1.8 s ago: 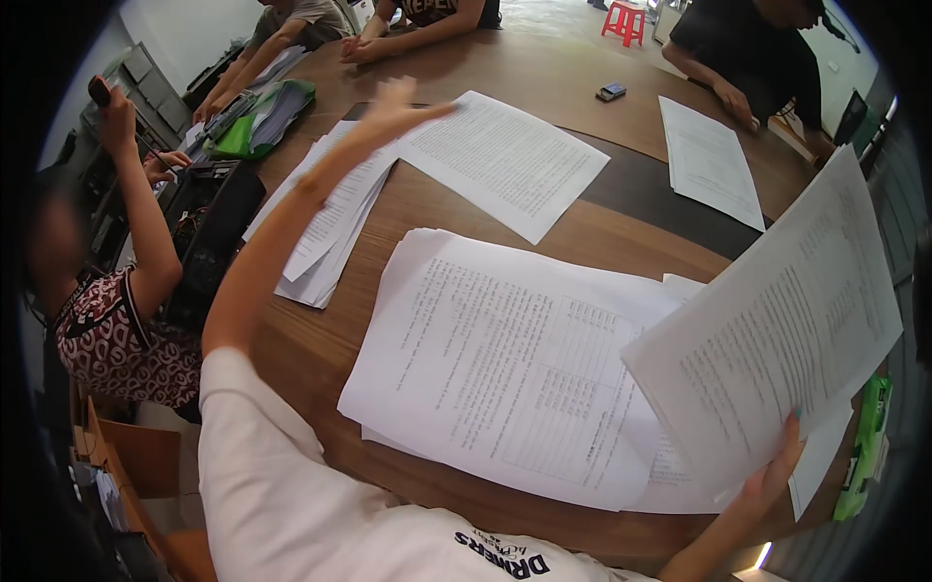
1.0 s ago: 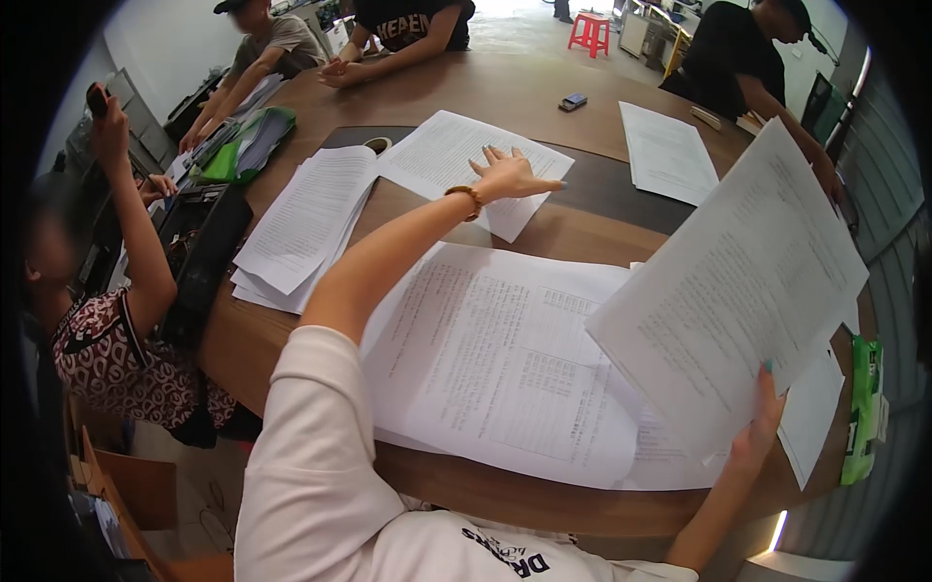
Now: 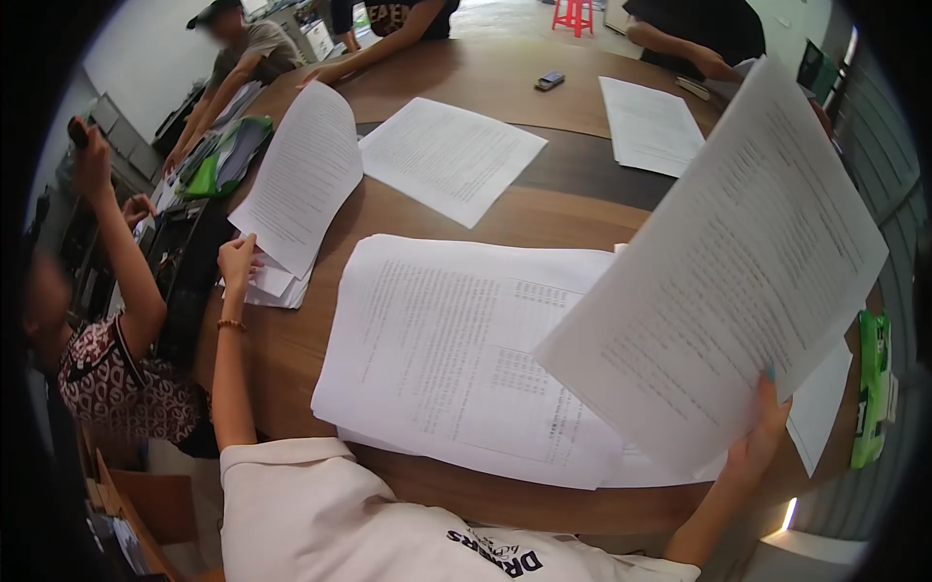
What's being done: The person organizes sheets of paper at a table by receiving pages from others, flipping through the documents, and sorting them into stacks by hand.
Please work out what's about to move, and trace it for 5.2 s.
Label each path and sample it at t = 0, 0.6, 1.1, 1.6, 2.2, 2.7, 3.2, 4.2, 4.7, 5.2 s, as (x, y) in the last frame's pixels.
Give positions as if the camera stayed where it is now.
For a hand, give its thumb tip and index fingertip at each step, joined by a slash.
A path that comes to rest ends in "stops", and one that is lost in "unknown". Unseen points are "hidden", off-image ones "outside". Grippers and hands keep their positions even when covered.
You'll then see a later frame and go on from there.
bundle of printed pages: (721, 276) (717, 269) (711, 263) (742, 285) (744, 295) (717, 286) (665, 278) (607, 276) (560, 260) (571, 256)
stack of printed pages: (299, 196) (283, 227) (278, 239) (424, 155) (520, 196) (335, 156) (316, 220) (292, 280) stops
printed sheet: (451, 157) (451, 157) (451, 157) (451, 157) (382, 174) (335, 227) (305, 287) hidden hidden hidden
left hand: (252, 230)/(256, 243) (242, 275)/(245, 284) (235, 281)/(220, 284) (343, 91)/(357, 60) (383, 165)/(394, 136) (247, 173)/(258, 168) (250, 215)/(248, 215) (235, 231)/(222, 211) outside outside
right hand: (765, 371)/(781, 348) (768, 351)/(771, 325) (767, 346)/(765, 321) (781, 367)/(783, 342) (783, 396)/(786, 368) (768, 392)/(776, 361) (718, 379)/(732, 350) (676, 377)/(693, 336) (636, 334)/(649, 298) (645, 325)/(651, 293)

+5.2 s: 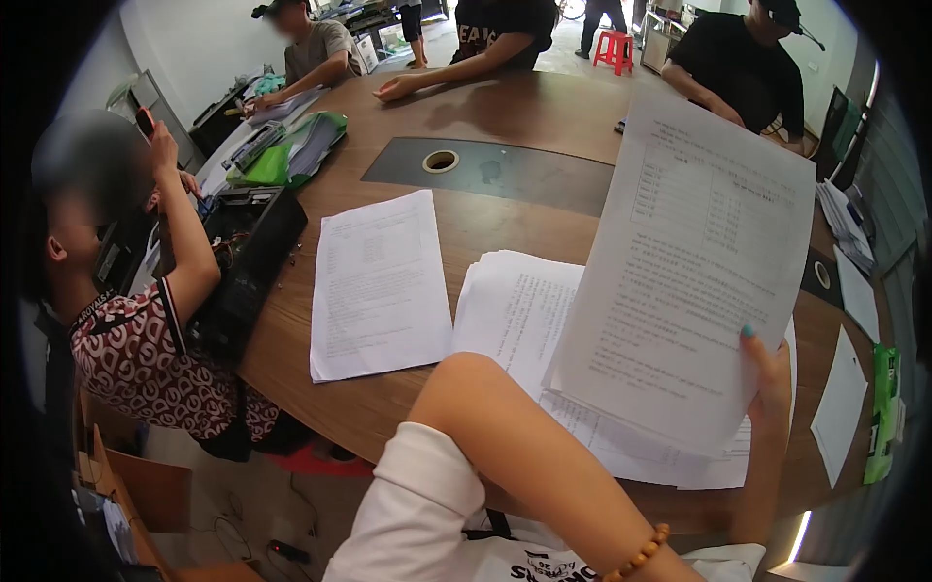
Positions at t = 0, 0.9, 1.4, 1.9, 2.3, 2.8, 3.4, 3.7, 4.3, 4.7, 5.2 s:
bundle of printed pages: (687, 276) (614, 209) (585, 165) (666, 166) (694, 163) (625, 152) (612, 201) (622, 165) (618, 102) (616, 119) (604, 137)
left hand: (753, 562)/(785, 548) (493, 200)/(499, 211) (502, 156)/(507, 161) (464, 171)/(462, 174) (461, 152)/(459, 150) (544, 128)/(548, 131) (567, 185)/(559, 176) (565, 158)/(533, 142) (567, 133)/(559, 116) (552, 134)/(542, 115) (531, 124)/(542, 141)
right hand: (747, 327)/(741, 309) (682, 234)/(683, 227) (640, 170)/(640, 173) (696, 172)/(692, 175) (730, 172)/(727, 173) (697, 156)/(685, 156) (657, 190)/(645, 198) (671, 174)/(668, 163) (669, 145)/(668, 136) (647, 164)/(647, 154) (659, 154)/(647, 162)

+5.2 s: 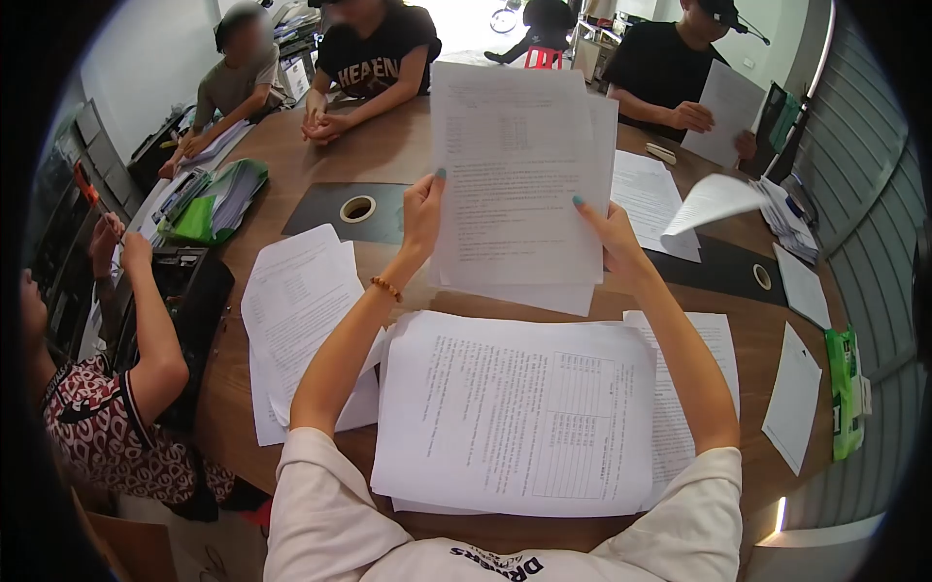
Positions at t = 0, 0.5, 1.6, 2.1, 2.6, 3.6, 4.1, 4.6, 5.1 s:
bundle of printed pages: (520, 182) (583, 221) (574, 249) (622, 164) (502, 233) (516, 214) (590, 197) (602, 207) (627, 211)
printed sheet: (510, 175) (456, 235) (471, 231) (478, 237) stops
printed sheet: hidden hidden hidden hidden (296, 315) (293, 318) (233, 315) (193, 306) (288, 327)
left hand: (443, 174)/(455, 189) (406, 218)/(406, 221) (415, 210)/(413, 209) (413, 223)/(406, 221) (337, 367)/(327, 321) (305, 396)/(303, 379) (203, 368)/(198, 356) (160, 377)/(164, 366) (277, 395)/(271, 375)
right hand: (579, 197)/(567, 202) (624, 214)/(618, 217) (593, 229)/(593, 239) (645, 180)/(643, 187) (546, 225)/(544, 230) (562, 210)/(564, 216) (629, 210)/(633, 214) (638, 218)/(641, 222) (662, 226)/(663, 227)

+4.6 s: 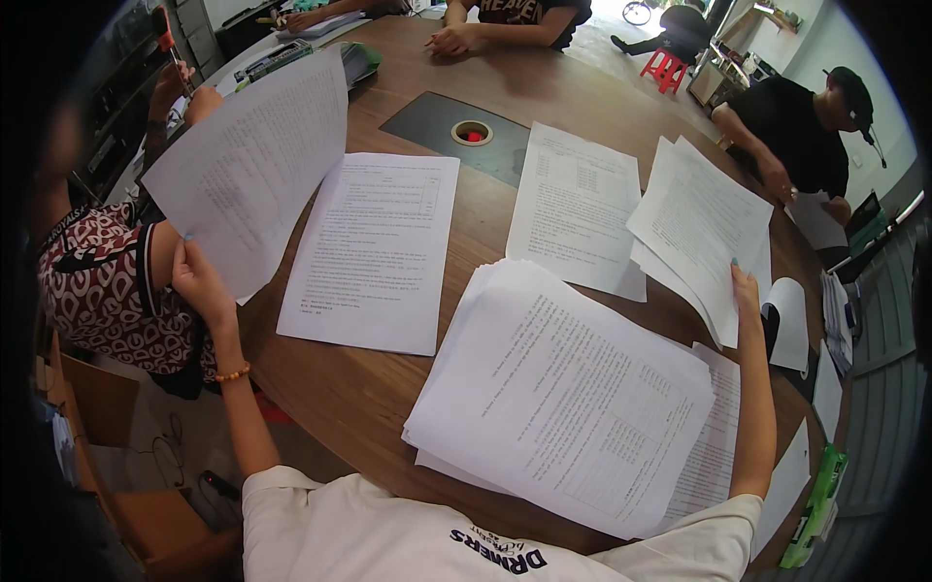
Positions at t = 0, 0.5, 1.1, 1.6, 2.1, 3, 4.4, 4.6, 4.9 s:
bundle of printed pages: (702, 233) (726, 249) (801, 319) (807, 334) (807, 348) (792, 323) hidden hidden hidden
stack of printed pages: (374, 255) (374, 255) (374, 255) (374, 255) (374, 255) (382, 260) (352, 252) (353, 253) (377, 287)
printed sheet: (578, 208) (578, 208) (578, 208) (590, 208) (638, 142) (565, 195) stops
printed sheet: (255, 172) (360, 226) (373, 226) hidden hidden hidden hidden hidden hidden
left hand: (190, 239)/(200, 227) (329, 298)/(332, 274) (586, 194)/(536, 152) (653, 295)/(634, 230) (597, 128)/(608, 120) (447, 240)/(412, 200) (365, 224)/(354, 210) (391, 249)/(360, 221) (417, 262)/(381, 234)
right hand: (731, 259)/(729, 264) (752, 278)/(749, 279) (816, 359)/(810, 352) (819, 377)/(813, 367) (815, 396)/(811, 386) (800, 373)/(797, 360) unknown

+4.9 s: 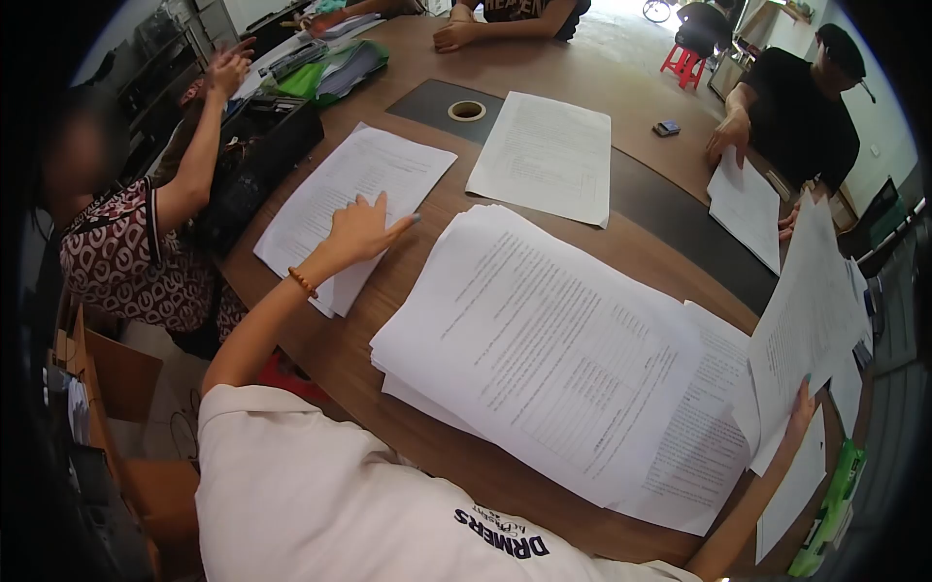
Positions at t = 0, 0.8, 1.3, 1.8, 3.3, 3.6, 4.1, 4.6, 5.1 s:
bundle of printed pages: hidden hidden hidden hidden (782, 329) hidden hidden hidden (736, 292)
stack of printed pages: (354, 215) (371, 224) (381, 217) (379, 165) (379, 165) (379, 165) (379, 165) (379, 165) (400, 201)
printed sheet: hidden hidden hidden (260, 156) (353, 94) (387, 56) (423, 77) stops
left hand: (402, 212)/(374, 191) (312, 193)/(314, 183) (395, 266)/(396, 212) (187, 158)/(172, 148) (377, 110)/(374, 129) (367, 90)/(371, 91) (373, 152)/(378, 131) (377, 142)/(390, 123) (405, 140)/(409, 117)

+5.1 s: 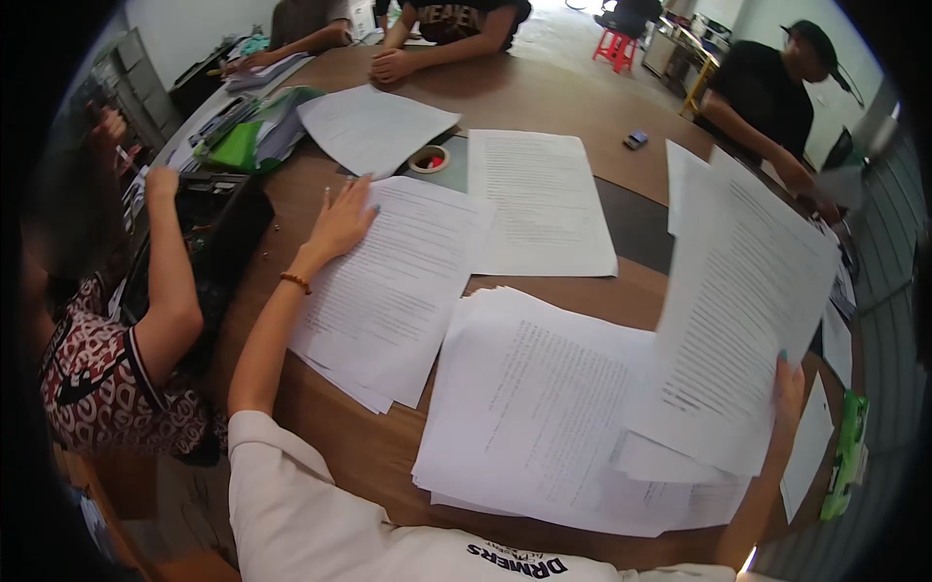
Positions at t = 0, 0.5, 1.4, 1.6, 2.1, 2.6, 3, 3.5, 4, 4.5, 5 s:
bundle of printed pages: (735, 313) (704, 311) (702, 302) (697, 303) (645, 298) (701, 295) (676, 302) (533, 257) (320, 273) (329, 280) (324, 285)
printed sheet: hidden hidden hidden hidden hidden hidden hidden (691, 267) (579, 192) (546, 203) (573, 203)
left hand: (371, 211)/(371, 181) (370, 203)/(369, 177) (341, 210)/(355, 211) (342, 208)/(356, 208) (580, 268)/(596, 268) (630, 297)/(646, 298) (609, 297)/(628, 295) (494, 237)/(512, 229) (254, 274)/(273, 264) (266, 280)/(286, 273) (260, 281)/(280, 273)
right hand: (782, 357)/(777, 343) (768, 339)/(760, 322) (767, 339)/(757, 323) (761, 334)/(752, 318) (723, 315)/(718, 302) (766, 339)/(755, 336) (768, 333)/(764, 317) (745, 288)/(738, 279) (625, 188)/(626, 194) (600, 207)/(619, 183) (605, 259)/(598, 230)

